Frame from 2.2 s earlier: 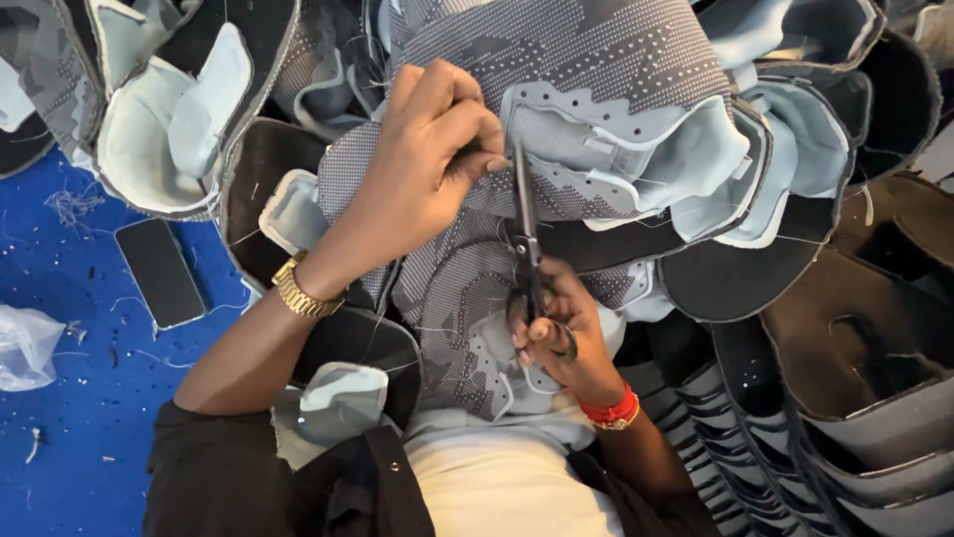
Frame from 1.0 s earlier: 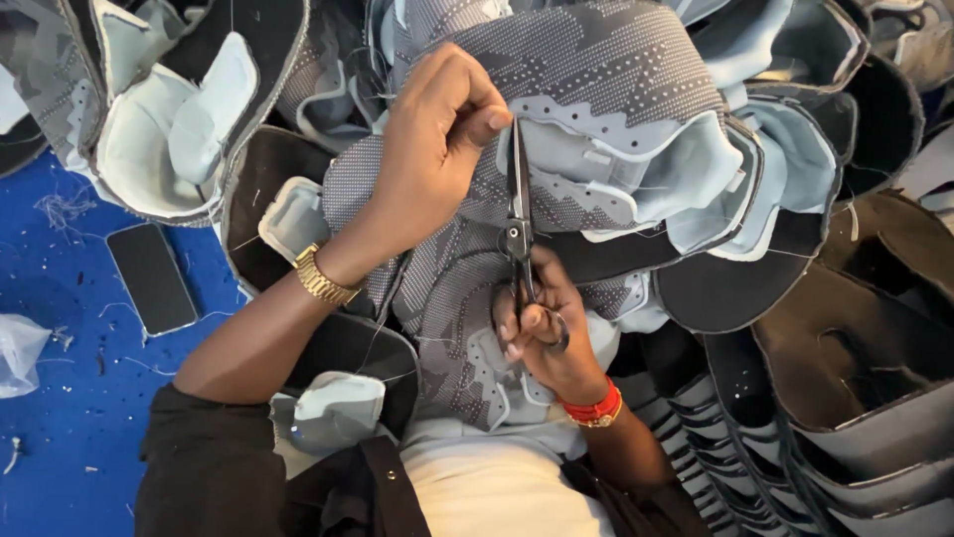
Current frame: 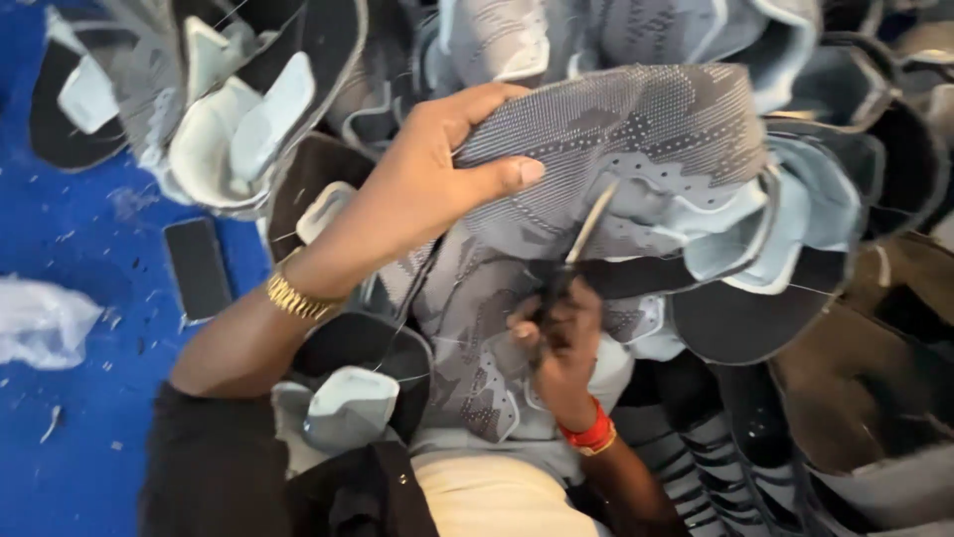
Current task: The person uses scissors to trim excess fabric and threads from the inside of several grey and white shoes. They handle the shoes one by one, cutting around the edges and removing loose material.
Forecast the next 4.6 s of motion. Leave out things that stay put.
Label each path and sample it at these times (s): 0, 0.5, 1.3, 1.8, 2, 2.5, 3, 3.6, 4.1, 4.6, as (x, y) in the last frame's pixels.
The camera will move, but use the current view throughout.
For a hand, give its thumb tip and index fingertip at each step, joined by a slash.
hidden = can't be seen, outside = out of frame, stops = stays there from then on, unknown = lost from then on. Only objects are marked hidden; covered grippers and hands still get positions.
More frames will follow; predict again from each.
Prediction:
black-handled scissors: (563, 273) (596, 323) (552, 270) (546, 262) (541, 264) (540, 259) (530, 250) (515, 272) (586, 269) (558, 200)
grey knit shoe upper with pale lining: (611, 161) (553, 90) (558, 123) (557, 113) (562, 116) (561, 117) (559, 114) (547, 112) (550, 105) (556, 111)
left hand: (540, 184)/(560, 89) (511, 225)/(523, 211) (503, 139)/(513, 132) (519, 143)/(521, 133) (518, 144)/(520, 135) (505, 130)/(501, 118) (489, 143)/(484, 139) (555, 130)/(544, 62) (521, 97)/(539, 76) (525, 95)/(540, 73)
right hand: (520, 326)/(567, 282) (530, 350)/(594, 322) (592, 341)/(550, 277) (594, 336)/(538, 277) (569, 341)/(535, 281) (568, 333)/(534, 278) (587, 318)/(529, 261) (522, 346)/(518, 288) (605, 360)/(577, 276) (588, 271)/(559, 222)

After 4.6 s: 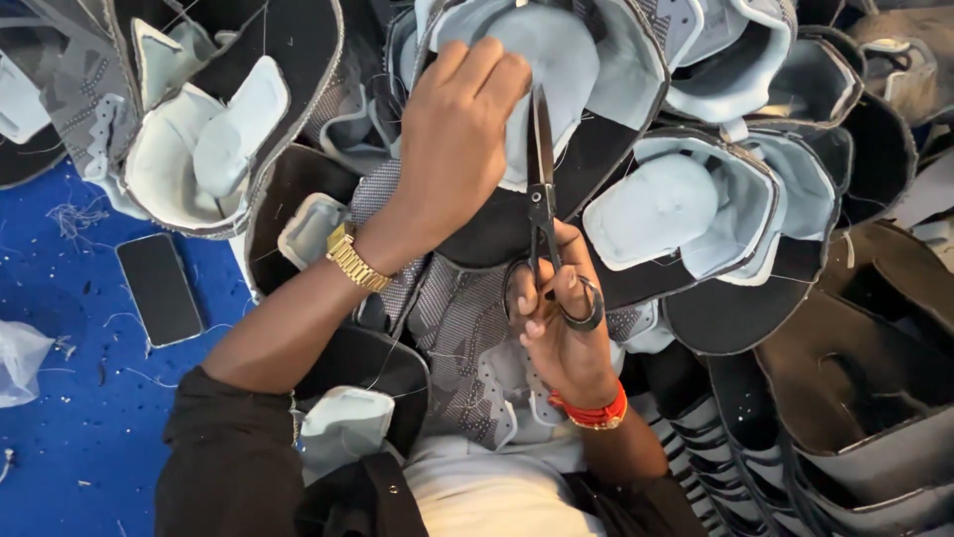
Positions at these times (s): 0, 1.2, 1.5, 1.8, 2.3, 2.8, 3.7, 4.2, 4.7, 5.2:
black-handled scissors: (541, 206) (539, 171) (539, 171) (541, 181) (541, 181) (554, 184) (563, 185) (553, 202) (546, 203) (542, 198)
grey knit shoe upper with pale lining: (534, 116) (527, 119) (526, 117) (526, 120) (525, 120) (523, 117) (520, 115) (518, 119) stops
left hand: (504, 103)/(519, 82) (502, 62)/(513, 15) (506, 61)/(510, 25) (507, 61)/(508, 32) (504, 62)/(510, 39) (495, 56)/(505, 13) (503, 82)/(515, 45) (492, 84)/(501, 60) (488, 101)/(500, 87) (484, 80)/(494, 71)
right hand: (575, 276)/(542, 228) (583, 238)/(548, 186) (582, 239)/(549, 184) (583, 248)/(545, 189) (575, 251)/(548, 196) (605, 237)/(567, 196) (596, 260)/(571, 199) (607, 266)/(567, 215) (593, 263)/(554, 213) (602, 251)/(555, 212)

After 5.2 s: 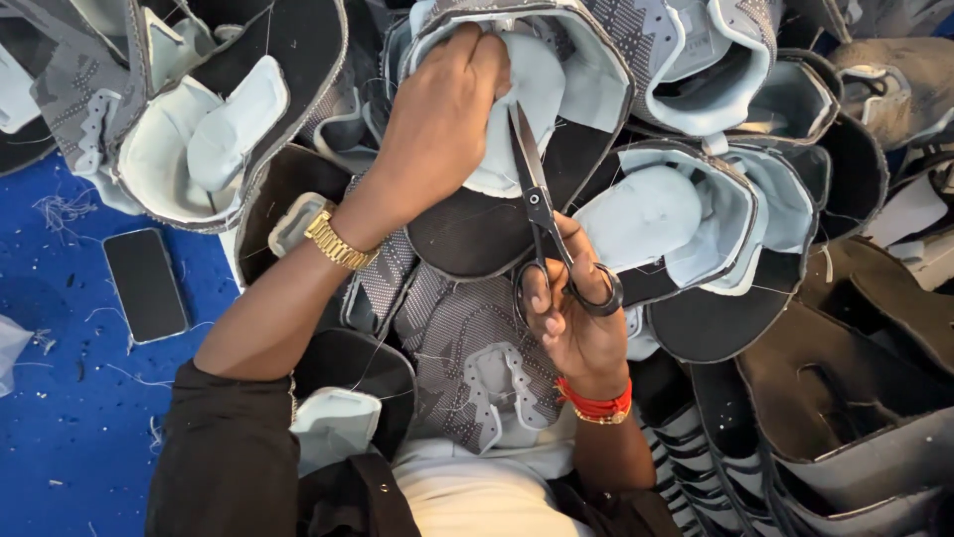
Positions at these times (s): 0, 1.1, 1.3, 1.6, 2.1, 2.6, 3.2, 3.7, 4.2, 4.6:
black-handled scissors: (537, 203) (522, 201) (555, 226) (582, 232) (574, 225) (577, 226) (567, 227) (566, 233) (594, 225) (577, 261)
grey knit shoe upper with pale lining: (510, 128) (503, 130) (514, 116) (529, 123) (539, 126) (540, 127) (538, 133) (533, 129) (537, 114) (532, 99)
left hand: (482, 87)/(492, 79) (473, 94)/(490, 84) (498, 89)/(496, 25) (518, 111)/outside (520, 109)/(521, 45) (519, 111)/(518, 55) (521, 119)/(518, 69) (515, 117)/(516, 69) (506, 129)/(493, 121) (499, 157)/(479, 152)
right hand: (595, 255)/(549, 216) (566, 260)/(530, 213) (556, 301)/(556, 242) (572, 293)/(580, 245) (558, 296)/(578, 236) (554, 296)/(574, 246) (541, 293)/(566, 247) (536, 301)/(567, 252) (559, 293)/(591, 244) (538, 330)/(587, 273)

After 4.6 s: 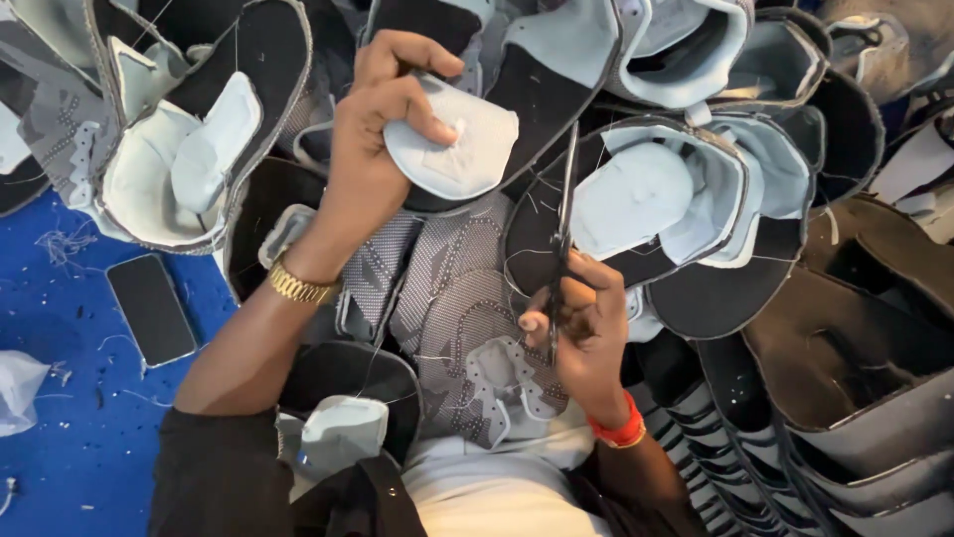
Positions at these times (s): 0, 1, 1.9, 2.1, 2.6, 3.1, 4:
black-handled scissors: (562, 242) (544, 241) (524, 236) (530, 240) (557, 245) (526, 238) (566, 241)
grey knit shoe upper with pale lining: (492, 78) (462, 92) (465, 94) (463, 93) (469, 90) stops
left hand: (466, 142)/(443, 138) (458, 203)/(457, 182) (447, 172)/(420, 175) (413, 144)/(401, 162) (467, 168)/(465, 159) (449, 134)/(435, 129) (460, 144)/(464, 98)
right hand: (528, 316)/(574, 253) (564, 302)/(560, 241) (543, 287)/(540, 235) (537, 287)/(543, 237) (559, 307)/(573, 246) (536, 293)/(539, 232) (545, 302)/(582, 241)

